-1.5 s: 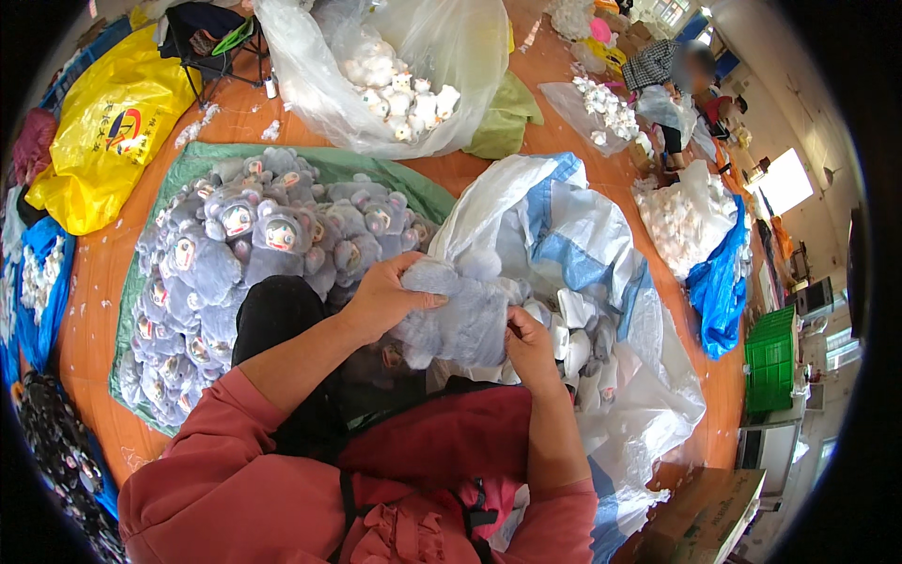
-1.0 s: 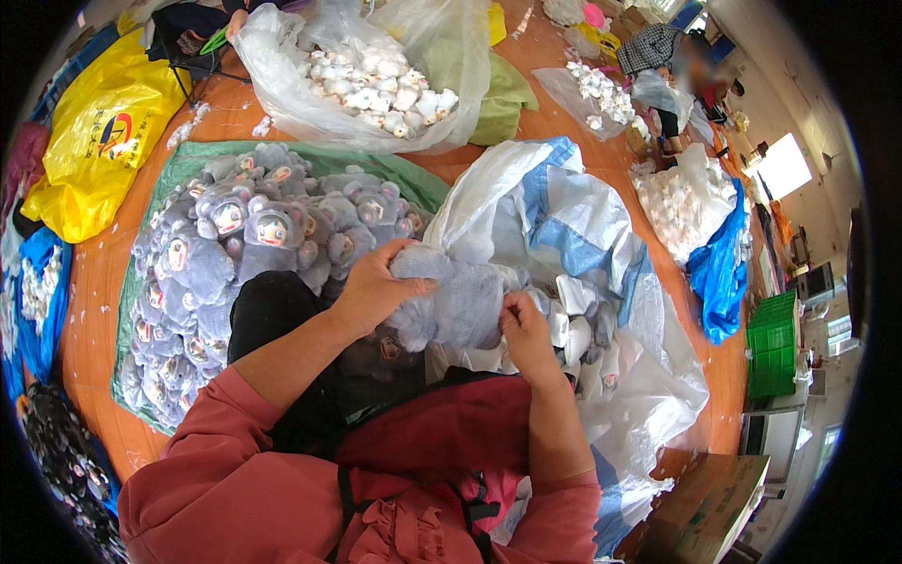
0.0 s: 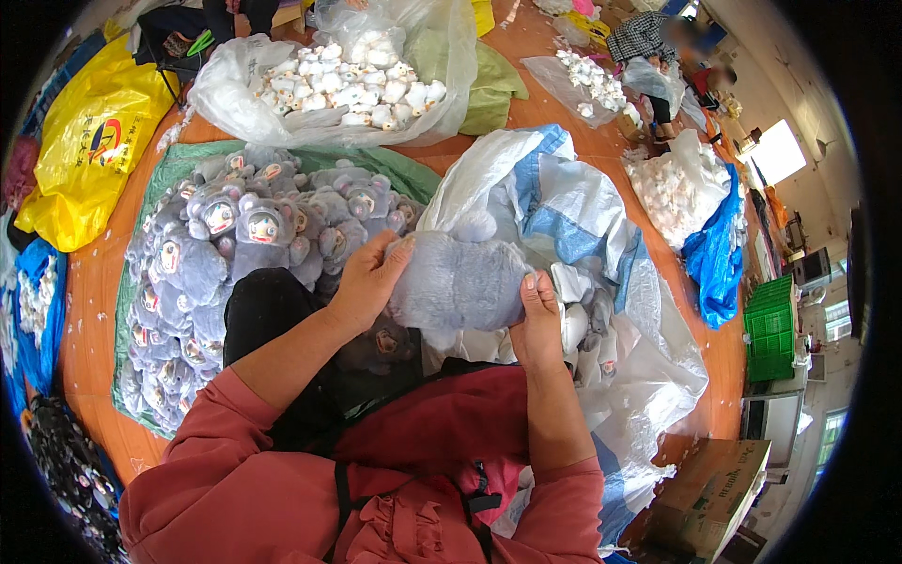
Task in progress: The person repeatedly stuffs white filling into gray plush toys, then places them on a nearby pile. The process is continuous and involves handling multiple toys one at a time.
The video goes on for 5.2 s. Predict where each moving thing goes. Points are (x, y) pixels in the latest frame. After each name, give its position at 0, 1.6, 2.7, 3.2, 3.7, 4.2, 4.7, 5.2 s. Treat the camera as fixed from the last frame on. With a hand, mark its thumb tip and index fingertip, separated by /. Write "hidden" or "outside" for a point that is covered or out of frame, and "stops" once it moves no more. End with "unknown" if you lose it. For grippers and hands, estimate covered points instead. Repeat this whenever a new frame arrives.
gray plush toy with doll face: (458, 282) (495, 285) (464, 302) (458, 285) (467, 289) (477, 286) (466, 293) (471, 292)
left hand: (404, 241)/(407, 256) (441, 286)/(425, 307) (426, 317)/(438, 288) (422, 293)/(443, 278) (445, 333)/(464, 324) (432, 289)/(436, 240) (434, 298)/(434, 260) (428, 303)/(418, 264)
right hand: (529, 278)/(518, 272) (567, 275)/(555, 277) (461, 326)/(455, 303) (519, 296)/(478, 274) (533, 275)/(513, 263) (537, 277)/(534, 262) (528, 279)/(523, 262) (525, 282)/(517, 274)

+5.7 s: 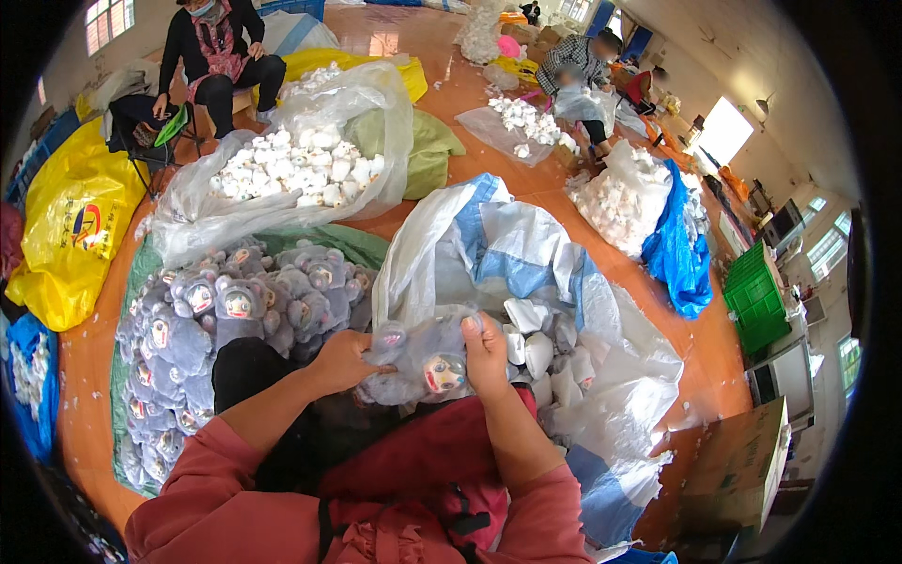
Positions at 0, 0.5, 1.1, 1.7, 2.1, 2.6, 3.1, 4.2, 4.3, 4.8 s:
gray plush toy with doll face: (420, 360) (331, 259) (335, 350) (352, 364) (341, 359) stops
gray plush toy with white padding: hidden hidden hidden hidden hidden hidden hidden (505, 291) (458, 286) (375, 343)
left hand: (396, 373)/(386, 351) (304, 271)/(300, 257) (323, 335)/(325, 317) (330, 371)/(338, 364) (351, 378)/(360, 366) (358, 388)/(370, 369) (365, 388)/(377, 366) (395, 346)/(401, 310) (395, 331)/(391, 283) (380, 354)/(376, 305)
right hand: (465, 318)/(461, 334) (503, 300)/(494, 301) (478, 313)/(473, 313) (474, 314)/(469, 313) (555, 313)/(550, 316) (457, 449)/(466, 443) (451, 451)/(460, 444) (514, 319)/(532, 295) (472, 310)/(488, 283) (393, 343)/(427, 284)

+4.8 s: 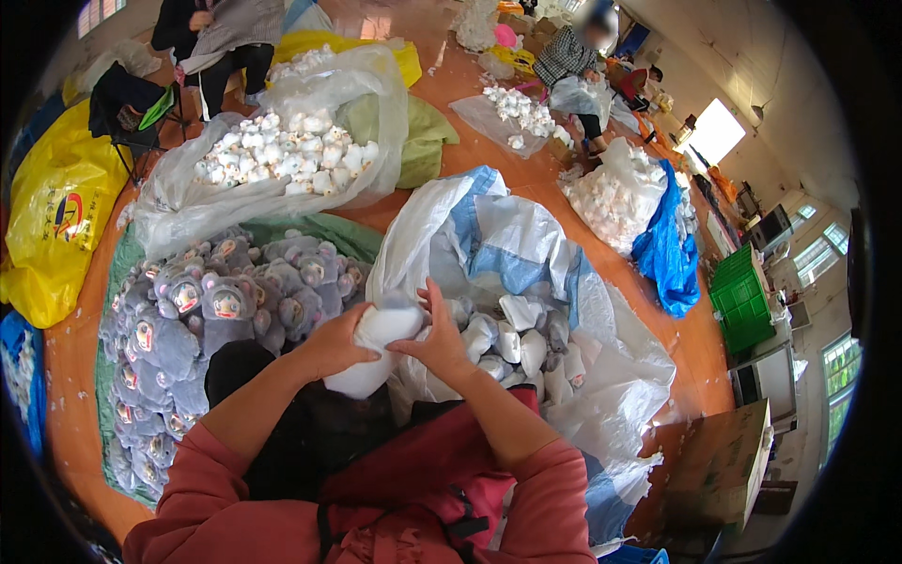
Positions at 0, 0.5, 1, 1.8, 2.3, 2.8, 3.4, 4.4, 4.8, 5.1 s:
gray plush toy with white padding: (372, 347) (376, 367) (379, 355) (424, 350) (407, 354) (398, 355) (413, 368) (404, 361) (405, 362) (414, 355)
left hand: (379, 359)/(373, 306) (382, 314)/(400, 329) (384, 320)/(408, 324) (420, 343)/(415, 324) (405, 340)/(402, 318) (402, 347)/(401, 324) (421, 376)/(426, 348) (406, 372)/(406, 326) (409, 377)/(416, 321) (413, 381)/(418, 309)
right hand: (391, 346)/(426, 285) (399, 368)/(412, 290) (396, 348)/(409, 311) (414, 330)/(427, 312) (409, 344)/(408, 318) (401, 372)/(399, 332) (408, 358)/(405, 342) (410, 371)/(403, 339) (397, 357)/(402, 340) (404, 348)/(409, 335)

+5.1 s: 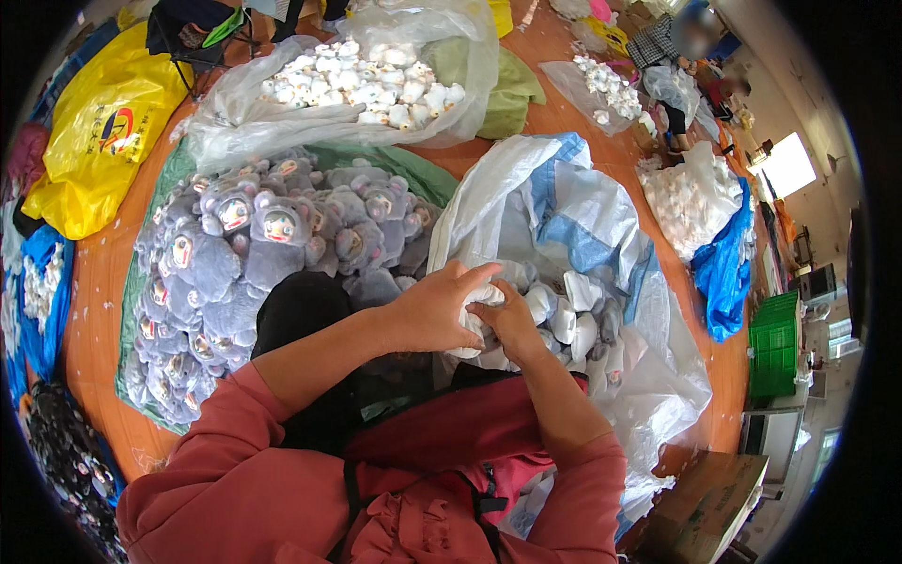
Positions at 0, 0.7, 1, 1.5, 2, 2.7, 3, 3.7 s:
gray plush toy with white padding: (476, 316) (490, 298) (482, 303) (464, 314) (475, 321) (472, 319) (480, 322) (479, 284)
left hand: (471, 345)/(495, 268) (479, 321)/(490, 263) (464, 319)/(469, 269) (465, 307)/(478, 286) (476, 286)/(481, 278) (479, 302)/(470, 280) (472, 316)/(487, 298) (478, 310)/(476, 283)
right hand: (467, 306)/(473, 292) (492, 298)/(505, 275) (477, 325)/(492, 282) (462, 329)/(473, 294) (460, 328)/(473, 291) (471, 313)/(482, 291) (467, 306)/(480, 294) (492, 294)/(502, 279)

